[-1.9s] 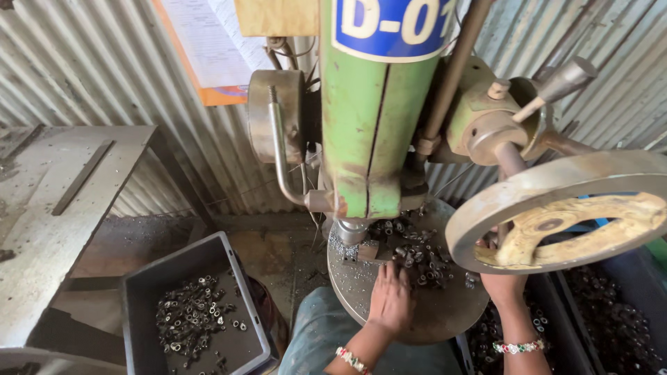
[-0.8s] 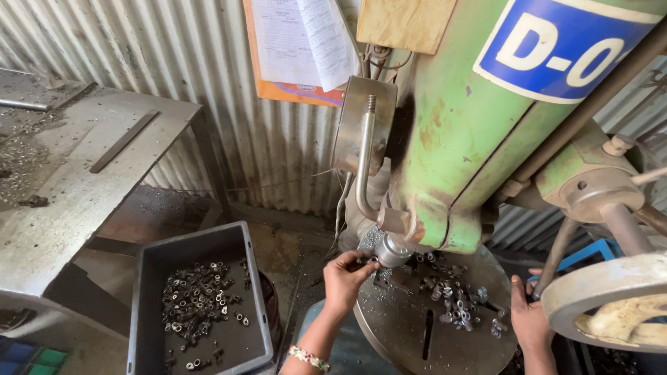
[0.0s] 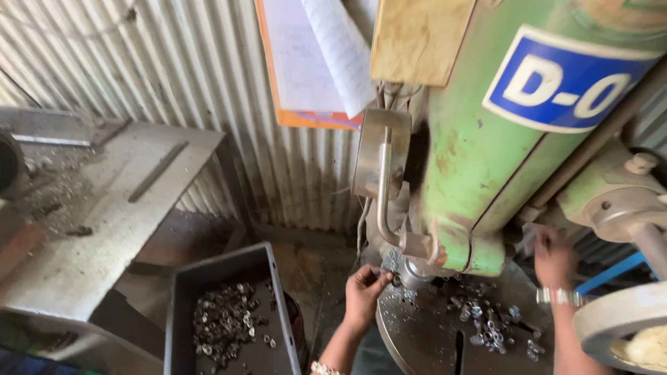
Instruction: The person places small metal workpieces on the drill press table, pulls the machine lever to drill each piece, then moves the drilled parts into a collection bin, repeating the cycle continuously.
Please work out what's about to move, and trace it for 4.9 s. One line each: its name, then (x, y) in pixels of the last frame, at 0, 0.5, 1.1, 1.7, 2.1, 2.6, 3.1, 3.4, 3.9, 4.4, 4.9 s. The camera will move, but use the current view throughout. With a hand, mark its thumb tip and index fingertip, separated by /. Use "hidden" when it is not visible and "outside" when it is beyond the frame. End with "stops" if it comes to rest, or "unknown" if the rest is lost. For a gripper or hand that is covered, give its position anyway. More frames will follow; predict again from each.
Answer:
metal drill press feed lever: (542, 227) (592, 242) (587, 277) (535, 238) (550, 264) (571, 303) (559, 301) (552, 289) (595, 243) (597, 270) (557, 228)
handful of small metal workpieces: (388, 276) (374, 277) (388, 281) (382, 274) (243, 286) hidden hidden hidden hidden hidden hidden
handful of small metal workpieces: hidden hidden hidden hidden hidden (456, 307) (455, 306) (433, 334) (387, 283) (393, 282) (389, 278)
left hand: (391, 275)/(388, 276) (378, 267)/(374, 282) (391, 271)/(387, 283) (390, 262)/(387, 273) (310, 293)/(311, 292) (456, 332)/(460, 315) (452, 324)/(455, 304) (448, 346)/(430, 329) (388, 283)/(386, 276) (393, 277)/(403, 276) (391, 277)/(392, 277)
right hand: (532, 222)/(535, 220) (557, 300)/(561, 301) (557, 288)/(551, 285) (532, 226)/(533, 223) unknown

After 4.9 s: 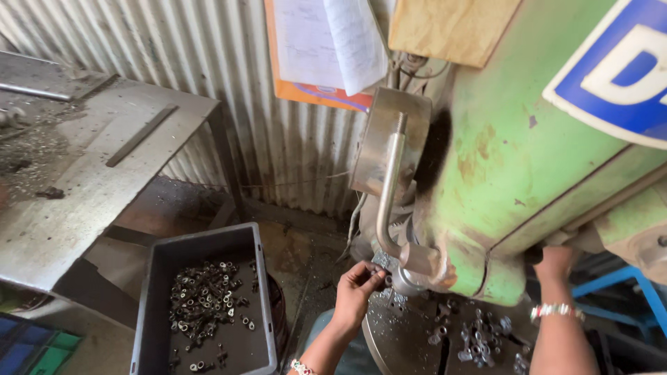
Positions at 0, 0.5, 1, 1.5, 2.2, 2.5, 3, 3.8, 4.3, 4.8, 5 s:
metal drill press feed lever: (563, 240) (603, 260) (601, 253) (570, 255) (563, 275) (560, 284) (556, 298) (592, 261) (582, 251) (556, 233) (592, 242)
handful of small metal workpieces: (379, 275) (351, 261) (370, 266) (382, 276) (201, 269) hidden hidden hidden hidden hidden hidden
handful of small metal workpieces: hidden hidden hidden hidden hidden (424, 312) (396, 300) (374, 267) (381, 269) (375, 265) (349, 256)
left hand: (381, 273)/(381, 274) (359, 250)/(352, 267) (376, 254)/(369, 268) (386, 263)/(381, 280) (304, 281)/(316, 271) (435, 332)/(432, 315) (405, 299)/(398, 293) (376, 267)/(376, 264) (379, 266)/(379, 262) (378, 266)/(377, 260) (360, 253)/(357, 254)
right hand: (538, 216)/(540, 213) (557, 300)/(551, 296) (556, 305)/(551, 302) (543, 242)/(540, 241) (531, 288)/(539, 280) (535, 288)/(554, 285) (531, 285)/(539, 283) (537, 289)/(551, 287) (541, 255)/(548, 242) (530, 232)/(541, 217) (545, 282)/(556, 267)

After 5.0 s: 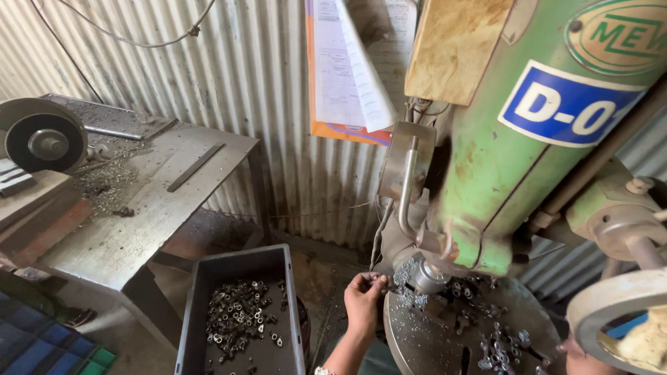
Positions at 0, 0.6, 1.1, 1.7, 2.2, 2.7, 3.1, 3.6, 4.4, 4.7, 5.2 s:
metal drill press feed lever: (611, 269) (599, 279) (592, 296) (582, 318) (575, 334) (581, 326) (584, 318) (586, 322) (590, 286) (565, 255) (599, 309)
handful of small metal workpieces: (375, 279) (398, 289) (400, 283) (256, 298) hidden hidden hidden hidden hidden hidden hidden
handful of small metal workpieces: hidden hidden hidden hidden (460, 345) (463, 347) (463, 339) (373, 316) (396, 291) (395, 289) (373, 280)
left hand: (385, 277)/(383, 278) (399, 281)/(398, 286) (404, 278)/(401, 285) (287, 293)/(287, 289) (467, 372)/(468, 356) outside/(468, 359) (483, 370)/(476, 346) (385, 310)/(380, 304) (398, 292)/(397, 291) (399, 288)/(398, 289) (377, 276)/(376, 284)
right hand: (568, 309)/(578, 294) (552, 304)/(568, 289) (527, 237)/(546, 218) (573, 350)/(602, 331) (551, 340)/(559, 329) (551, 328)/(574, 322) (550, 329)/(574, 321) (550, 329)/(575, 316) (560, 284)/(572, 276) (546, 222)/(554, 216) (568, 353)/(575, 328)

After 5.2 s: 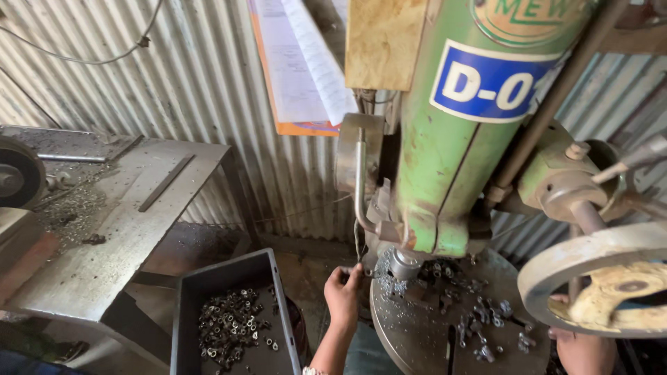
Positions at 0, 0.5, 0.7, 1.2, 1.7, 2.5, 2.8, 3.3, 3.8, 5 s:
metal drill press feed lever: (575, 271) (571, 245) (553, 250) (549, 240) (551, 256) (555, 283) (565, 268) (576, 246) (572, 270) (562, 266)
handful of small metal workpieces: (359, 272) (380, 277) (379, 282) (379, 275) hidden hidden hidden hidden hidden hidden
handful of small metal workpieces: hidden hidden hidden hidden hidden (461, 340) (414, 341) (377, 288) (377, 281) (373, 277)
left hand: (362, 268)/(361, 276) (382, 269)/(381, 278) (383, 274)/(381, 283) (377, 265)/(375, 276) (352, 312)/(353, 312) (482, 374)/(483, 352) (423, 349)/(418, 331) (376, 282)/(378, 279) (379, 279)/(382, 277) (375, 269)/(375, 280)
right hand: (550, 317)/(555, 292) (542, 299)/(552, 290) (528, 247)/(532, 250) (522, 238)/(527, 249) (532, 298)/(541, 290) (525, 294)/(542, 279) (532, 302)/(558, 283) (538, 301)/(551, 289) (536, 284)/(543, 281) (537, 295)/(561, 284)

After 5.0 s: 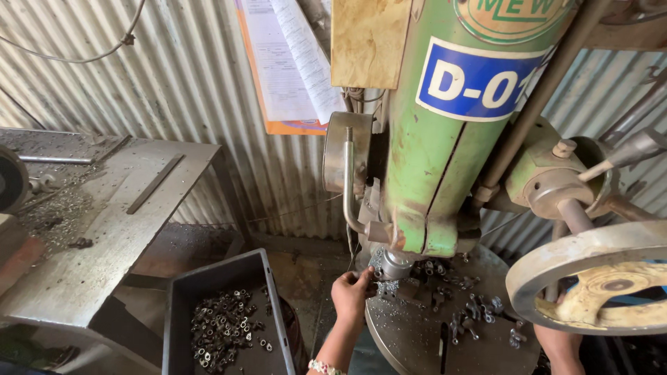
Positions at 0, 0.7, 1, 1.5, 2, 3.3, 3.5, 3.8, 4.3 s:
metal drill press feed lever: (555, 260) (518, 223) (540, 246) (543, 296) (545, 295) (561, 269) (541, 246) (524, 220) (549, 276)
handful of small metal workpieces: hidden hidden hidden hidden (436, 306) (370, 276) (370, 280) (366, 270) (356, 275)
left hand: (370, 268)/(370, 278) (376, 269)/(375, 279) (365, 265)/(366, 279) (306, 304)/(314, 305) (457, 336)/(440, 309) (375, 276)/(379, 274) (376, 278)/(376, 280) (375, 270)/(375, 276) (355, 258)/(357, 278)
right hand: (531, 290)/(555, 278) (504, 194)/(515, 179) (512, 245)/(521, 234) (516, 296)/(535, 288) (512, 295)/(537, 274) (533, 274)/(542, 267) (521, 234)/(520, 235) (504, 205)/(518, 194) (530, 304)/(531, 289)

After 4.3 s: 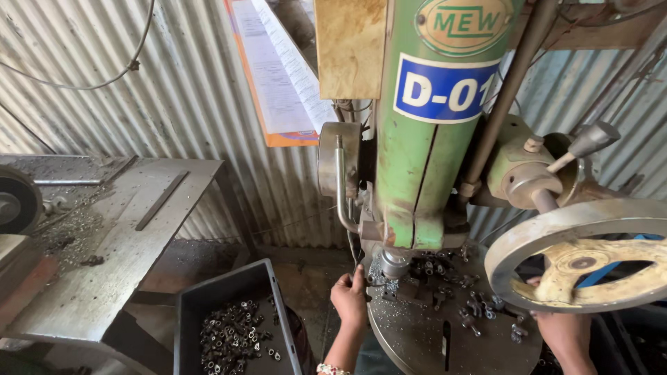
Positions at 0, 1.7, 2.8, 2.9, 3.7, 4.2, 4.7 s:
metal drill press feed lever: (549, 271) hidden (548, 309) (546, 314) (561, 273) (519, 231) (543, 297)
handful of small metal workpieces: (360, 279) (242, 313) hidden hidden hidden hidden hidden
handful of small metal workpieces: hidden hidden (376, 327) (361, 310) (378, 292) (373, 288) (357, 287)
left hand: (357, 263)/(361, 283) (294, 308)/(304, 306) (390, 322)/(384, 318) (366, 306)/(362, 299) (376, 289)/(383, 283) (377, 288)/(380, 285) (354, 278)/(358, 289)
right hand: (533, 300)/(533, 285) (526, 299)/(534, 284) (514, 306)/(533, 285) (516, 300)/(528, 282) (532, 285)/(538, 282) (496, 187)/(506, 172) (532, 291)/(547, 283)

